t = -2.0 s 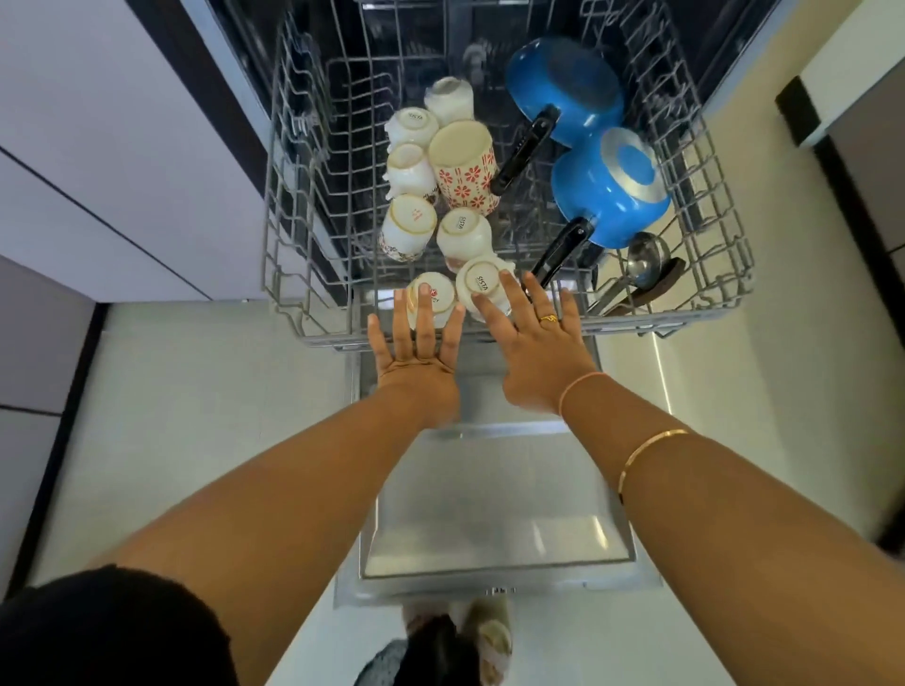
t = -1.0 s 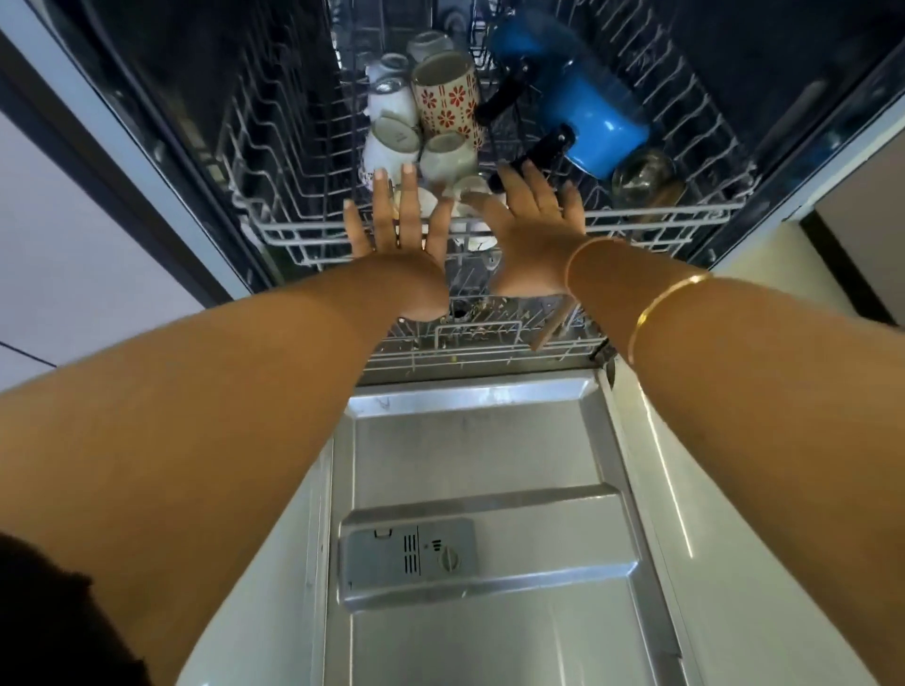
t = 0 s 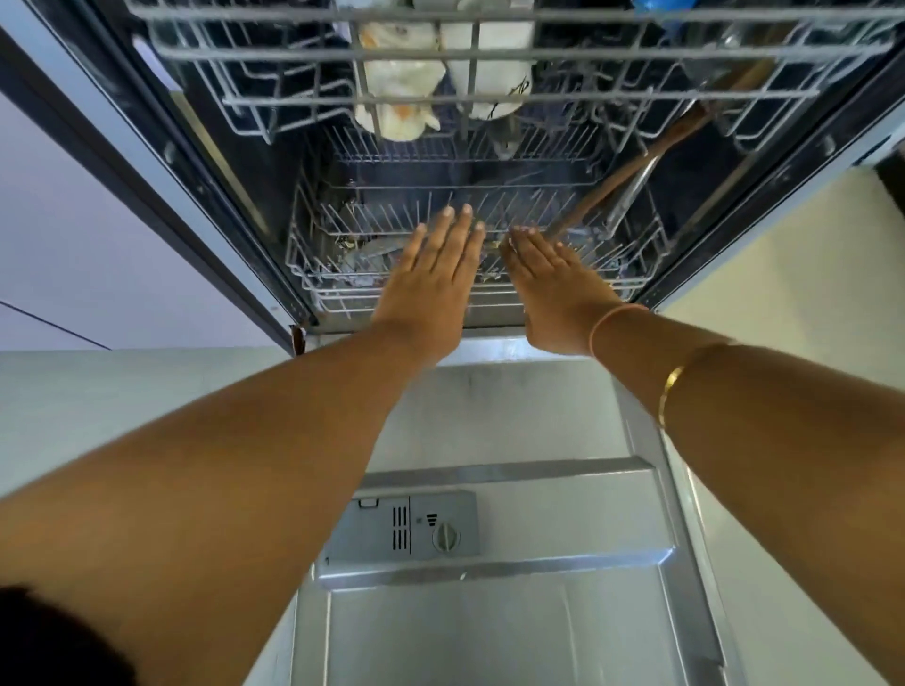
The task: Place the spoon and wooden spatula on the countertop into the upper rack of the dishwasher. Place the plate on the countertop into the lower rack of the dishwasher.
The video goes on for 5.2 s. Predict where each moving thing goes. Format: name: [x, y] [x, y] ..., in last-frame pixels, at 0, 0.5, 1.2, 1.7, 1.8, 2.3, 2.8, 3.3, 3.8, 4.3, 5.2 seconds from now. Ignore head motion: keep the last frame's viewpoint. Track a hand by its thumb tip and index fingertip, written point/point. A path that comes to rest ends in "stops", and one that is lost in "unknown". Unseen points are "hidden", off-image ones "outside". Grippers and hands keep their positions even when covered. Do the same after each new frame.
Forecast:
lower dishwasher wire rack: [478, 226] [484, 240] [500, 395] [507, 484] [507, 487] [499, 509] stops
left hand: [440, 291]/[478, 214] [472, 339]/[469, 266] outside/[493, 574] outside outside unknown
right hand: [532, 304]/[504, 230] [505, 341]/[513, 266] [561, 665]/[547, 579] outside outside unknown

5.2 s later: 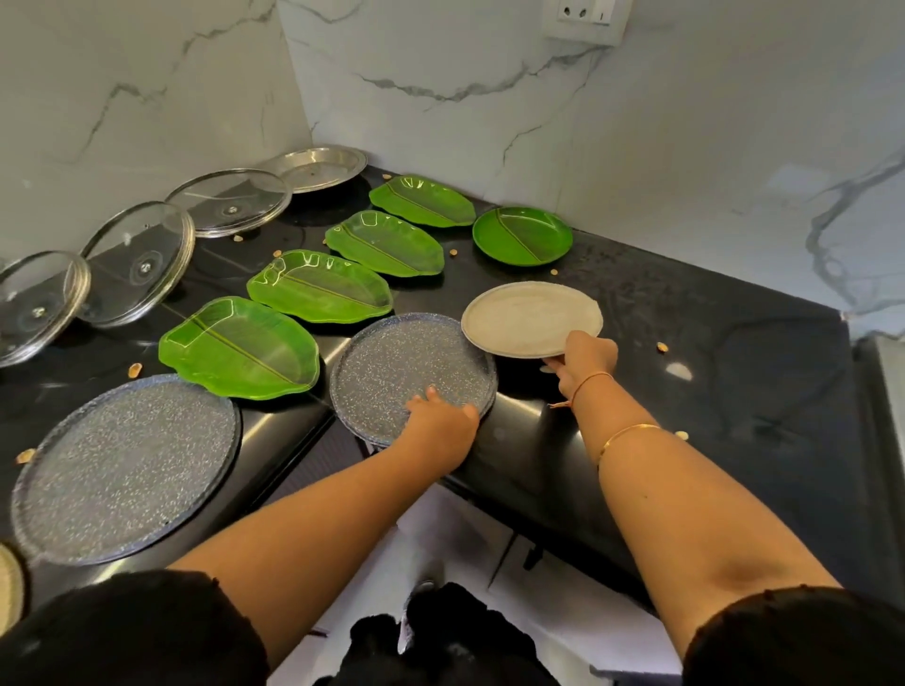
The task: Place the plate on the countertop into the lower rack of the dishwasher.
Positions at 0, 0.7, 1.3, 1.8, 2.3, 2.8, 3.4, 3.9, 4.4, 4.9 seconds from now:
small cream plate: [532, 318] [642, 510] outside hidden hidden outside outside outside outside outside
gray speckled plate: [412, 378] [499, 498] outside hidden hidden outside outside outside outside outside
left hand: [447, 421]/[446, 405] [526, 536]/[513, 553] outside unknown
right hand: [568, 346]/[575, 336] [716, 534]/[707, 511] outside unknown

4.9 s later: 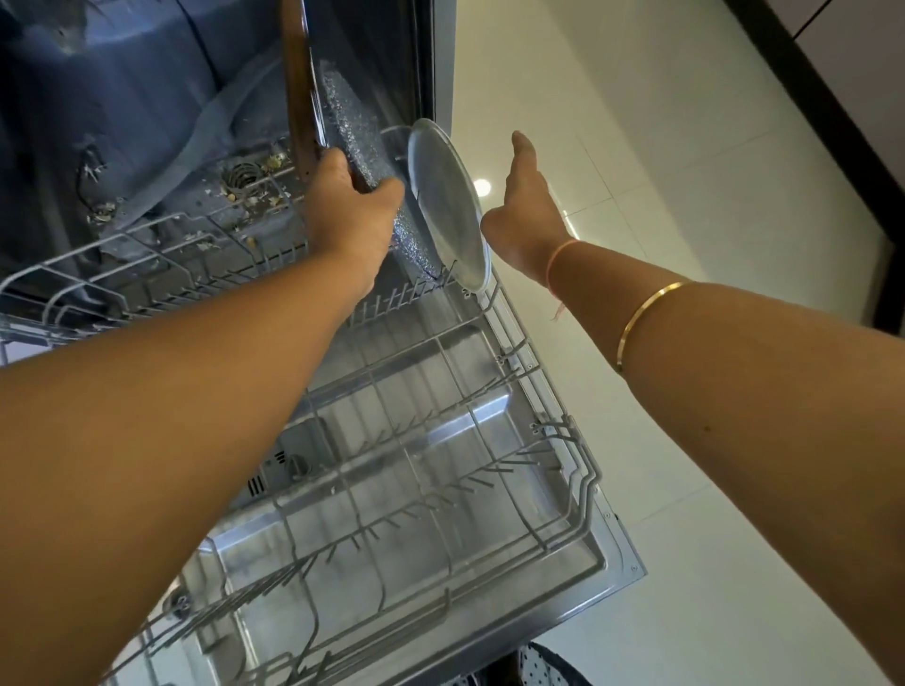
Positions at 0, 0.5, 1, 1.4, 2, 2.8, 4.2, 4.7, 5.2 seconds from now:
gray speckled plate: [376, 173] [425, 210] [398, 167] [420, 194] [430, 192] [407, 201] stops
left hand: [391, 181]/[373, 176] [469, 253]/[448, 247] [392, 124]/[380, 127] [445, 201]/[435, 192] [485, 263]/[457, 279] [145, 387]/[82, 292] unknown
right hand: [486, 223]/[520, 131] [489, 224]/[511, 138] [479, 217]/[514, 137] [470, 227]/[498, 144] [483, 221]/[468, 165] [175, 359]/[161, 165] unknown

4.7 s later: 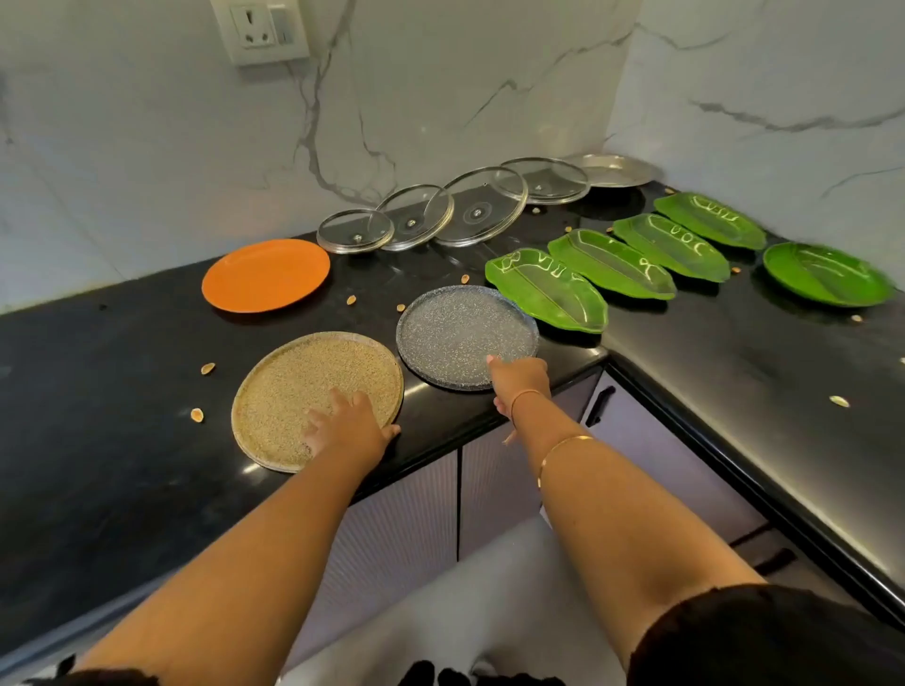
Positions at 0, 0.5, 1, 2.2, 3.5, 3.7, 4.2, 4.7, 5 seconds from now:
gray speckled plate: [465, 337] [461, 334] [471, 370] hidden outside outside outside outside outside
tan speckled plate: [317, 400] [323, 403] [294, 441] hidden outside outside outside outside outside
left hand: [395, 424]/[359, 397] [383, 424]/[374, 417] [359, 442]/[361, 441] unknown
right hand: [485, 353]/[515, 368] [501, 368]/[520, 368] [515, 382]/[511, 369] unknown

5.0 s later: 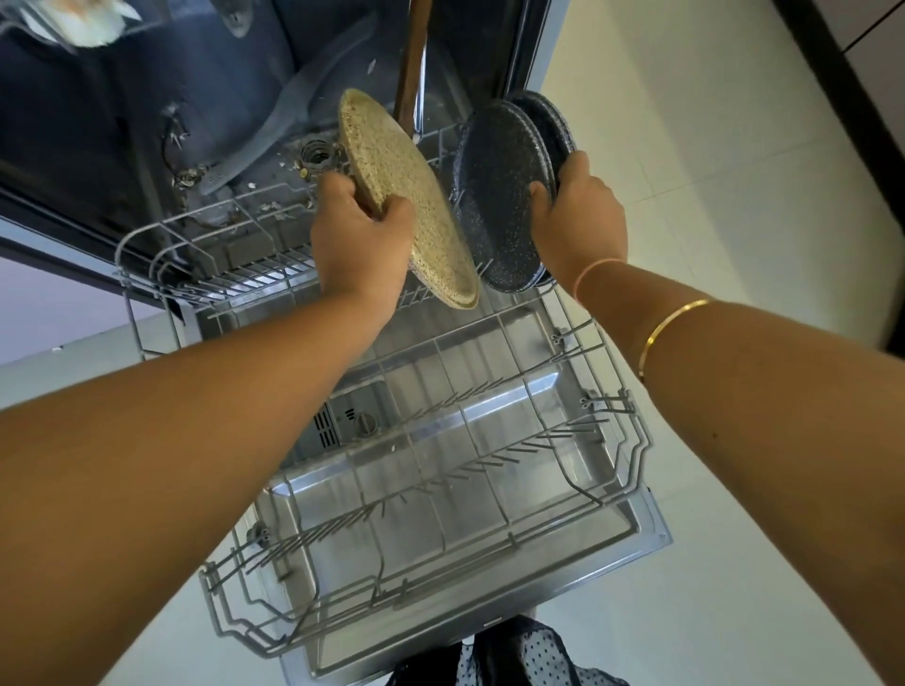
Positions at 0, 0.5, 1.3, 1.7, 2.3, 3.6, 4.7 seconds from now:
gray speckled plate: [503, 195] [509, 196] [516, 191] [521, 182] [516, 196] stops
tan speckled plate: [409, 199] [438, 175] [473, 203] [480, 209] stops
left hand: [396, 193]/[375, 197] [445, 165]/[427, 160] [534, 229]/[506, 214] [484, 270]/[451, 241] outside unknown
right hand: [540, 176]/[561, 169] [572, 166]/[574, 161] [567, 171]/[561, 172] [534, 229]/[543, 188] unknown

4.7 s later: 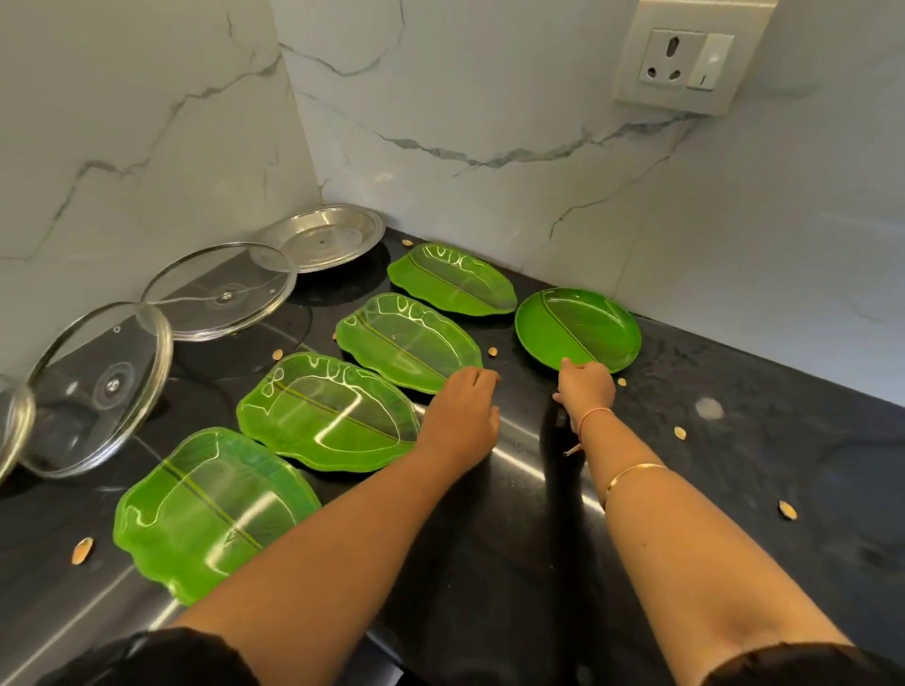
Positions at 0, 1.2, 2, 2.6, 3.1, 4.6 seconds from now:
round green plate: [577, 330] hidden hidden outside outside hidden
left hand: [492, 401]/[496, 374] outside unknown

